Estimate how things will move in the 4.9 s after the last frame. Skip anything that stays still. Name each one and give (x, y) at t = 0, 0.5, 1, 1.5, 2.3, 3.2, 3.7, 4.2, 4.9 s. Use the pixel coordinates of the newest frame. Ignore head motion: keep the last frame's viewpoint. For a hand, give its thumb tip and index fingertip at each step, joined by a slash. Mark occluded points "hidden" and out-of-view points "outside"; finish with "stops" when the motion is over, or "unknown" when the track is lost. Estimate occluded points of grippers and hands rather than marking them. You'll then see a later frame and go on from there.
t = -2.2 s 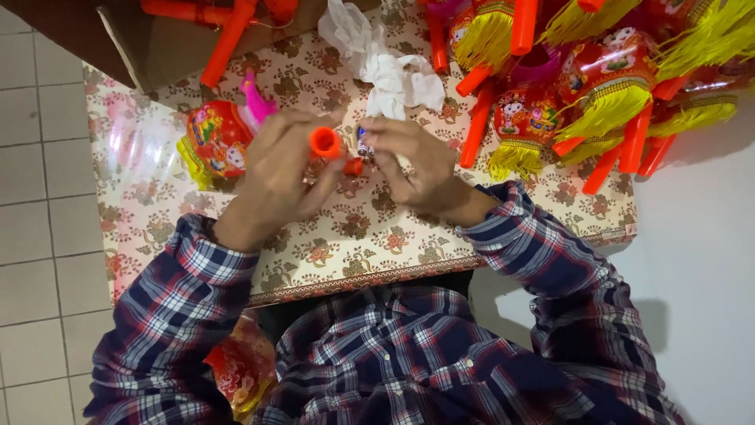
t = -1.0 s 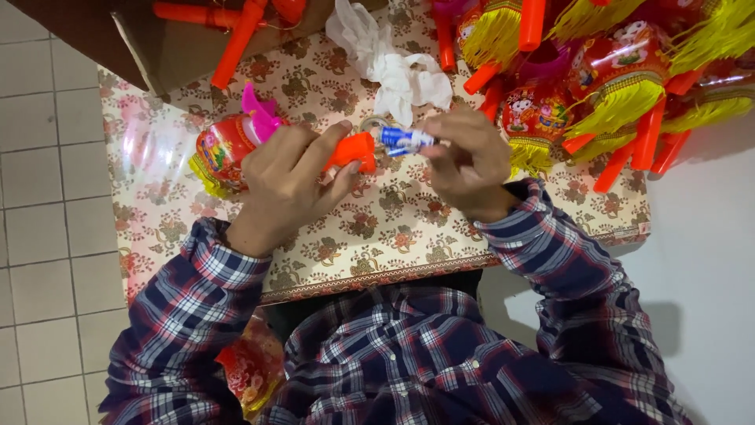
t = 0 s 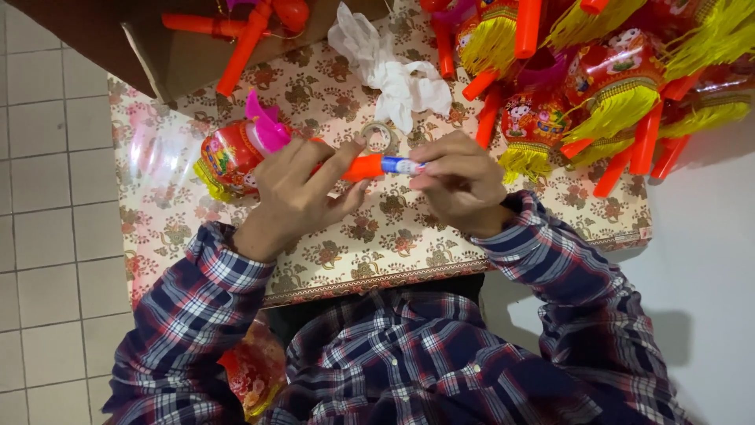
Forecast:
red toy lantern with pink roof and yellow tassel: (236, 155) (236, 155) (236, 155) (225, 144) (226, 152) (228, 150) (229, 144) (229, 152) (232, 157)
orange plastic handle tube: (353, 169) (370, 178) (423, 124) (398, 148) (391, 150) (385, 148) (381, 135) (380, 138) (379, 158)
pair of blue and white batteries: (403, 166) (388, 176) hidden hidden hidden hidden hidden hidden hidden
left hand: (359, 175)/(360, 145) (371, 192)/(371, 154) (356, 169)/(362, 150) (356, 156)/(356, 131) (362, 152)/(363, 135) (360, 143)/(352, 132) (362, 147)/(345, 127) (361, 149)/(343, 128) (362, 158)/(354, 137)
right hand: (414, 180)/(430, 172) (377, 192)/(370, 152) (434, 104)/(408, 94) (376, 152)/(372, 133) (372, 160)/(372, 136) (377, 146)/(373, 133) (371, 149)/(377, 125) (372, 153)/(379, 129) (384, 137)/(371, 157)

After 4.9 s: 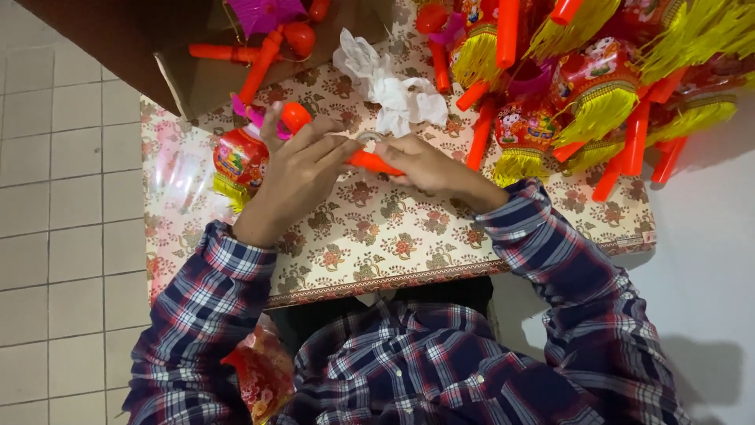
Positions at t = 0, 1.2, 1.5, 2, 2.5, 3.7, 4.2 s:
red toy lantern with pink roof and yellow tassel: (242, 157) (265, 147) (309, 129) (320, 139) (325, 142) (223, 112) (223, 127)
orange plastic handle tube: (377, 163) (398, 147) (392, 134) (389, 137) (396, 140) (396, 130) (382, 140)
left hand: (361, 163)/(354, 144) (282, 158)/(249, 118) (269, 121)/(294, 105) (278, 128)/(305, 94) (284, 131)/(310, 96) (220, 128)/(212, 80) (348, 132)/(354, 125)
right hand: (380, 143)/(371, 164) (394, 128)/(372, 115) (391, 125)/(373, 108) (394, 132)/(377, 124) (408, 120)/(378, 124) (386, 124)/(382, 122) (379, 135)/(382, 136)

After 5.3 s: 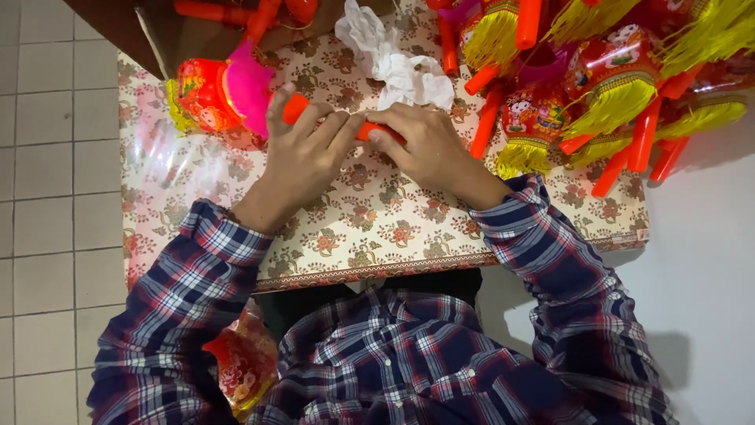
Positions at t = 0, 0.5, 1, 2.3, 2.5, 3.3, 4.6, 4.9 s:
orange plastic handle tube: (380, 132) (382, 137) (379, 134) (381, 137) (392, 133) (397, 113) (399, 95) (402, 102)
left hand: (367, 137)/(355, 117) (369, 138)/(360, 119) (364, 135)/(349, 119) (365, 148)/(339, 129) (363, 141)/(341, 118) (362, 129)/(347, 119) stops
right hand: (368, 133)/(366, 121) (367, 142)/(369, 130) (368, 140)/(366, 125) (365, 147)/(366, 128) (373, 139)/(369, 120) (394, 128)/(367, 111) (392, 117)/(361, 105) (413, 117)/(355, 105)

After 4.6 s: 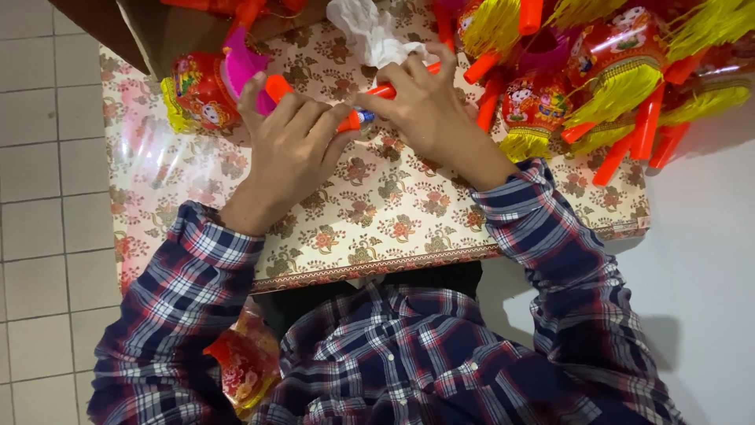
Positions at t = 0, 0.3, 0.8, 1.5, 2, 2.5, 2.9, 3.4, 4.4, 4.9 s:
red toy lantern with pink roof and yellow tassel: (208, 91) (208, 91) (208, 91) (208, 91) (208, 91) (208, 91) (208, 91) (208, 91) (208, 91) (233, 74)
orange plastic handle tube: (395, 85) (398, 92) (422, 85) (382, 127) (377, 126) (373, 127) (374, 120) (372, 117) (372, 139) (401, 91)
left hand: (363, 124)/(343, 111) (363, 123)/(343, 111) (361, 122)/(343, 109) (366, 137)/(361, 115) (370, 133)/(361, 107) (368, 133)/(356, 109) (355, 129)/(347, 102) (356, 127)/(347, 101) (346, 138)/(337, 126) (219, 92)/(221, 27)
right hand: (389, 108)/(356, 96) (410, 107)/(350, 96) (399, 98)/(388, 78) (372, 137)/(373, 116) (379, 125)/(376, 116) (374, 135)/(373, 117) (374, 130)/(377, 108) (382, 122)/(382, 107) (369, 154)/(369, 139) (399, 96)/(396, 75)

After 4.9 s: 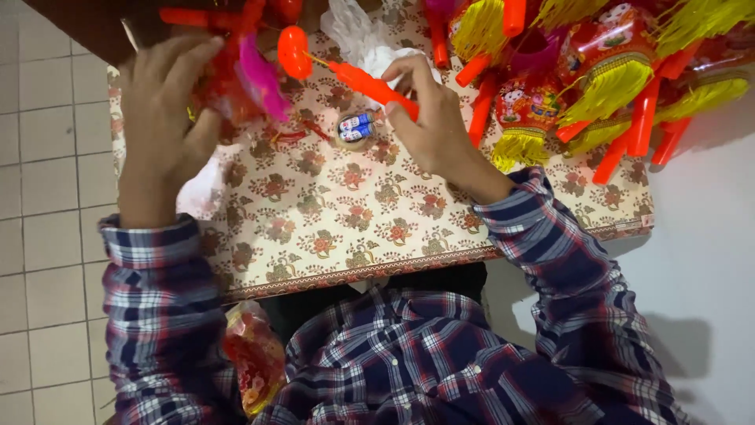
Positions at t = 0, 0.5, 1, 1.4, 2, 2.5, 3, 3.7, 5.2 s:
red toy lantern with pink roof and yellow tassel: (231, 87) (247, 86) (297, 112) (302, 107) (298, 111) (306, 118) (324, 121) (323, 116) (324, 127)
orange plastic handle tube: (390, 98) (357, 81) (351, 75) stops
crumpled white wipe: (377, 57) (377, 57) (359, 32) (373, 45) (313, 79) (338, 91) (366, 67) (351, 76) (371, 92)
left hand: (215, 106)/(215, 45) (255, 88)/(220, 65) (293, 119)/(277, 81) (308, 119)/(271, 84) (326, 135)/(310, 93) (334, 139)/(317, 96) (338, 155)/(326, 94) (334, 145)/(337, 97) (300, 130)/(314, 92)
right hand: (389, 103)/(386, 83) (350, 94)/(367, 74) (393, 92)/(357, 50) (389, 48)/(390, 23) (341, 120)/(335, 97) (348, 132)/(347, 101) (369, 110)/(376, 67) (359, 122)/(361, 102) (364, 129)/(357, 98)

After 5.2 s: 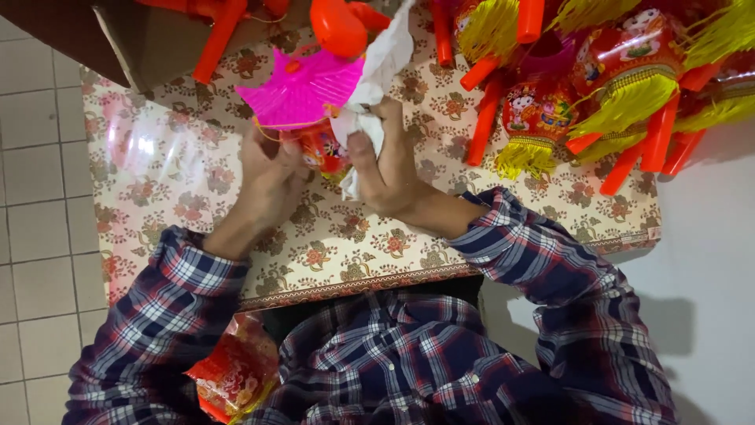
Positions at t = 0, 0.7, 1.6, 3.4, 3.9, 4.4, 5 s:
red toy lantern with pink roof and yellow tassel: (316, 139) (317, 138) (228, 129) outside outside outside hidden
orange plastic handle tube: (373, 19) (373, 19) (363, 98) outside hidden hidden hidden
crumpled white wipe: (369, 100) (366, 156) (398, 43) stops
left hand: (289, 142)/(306, 97) (277, 131)/(295, 115) (160, 94)/(190, 80) outside unknown
right hand: (361, 140)/(353, 105) (364, 107)/(353, 77) (339, 95)/(350, 36) outside unknown

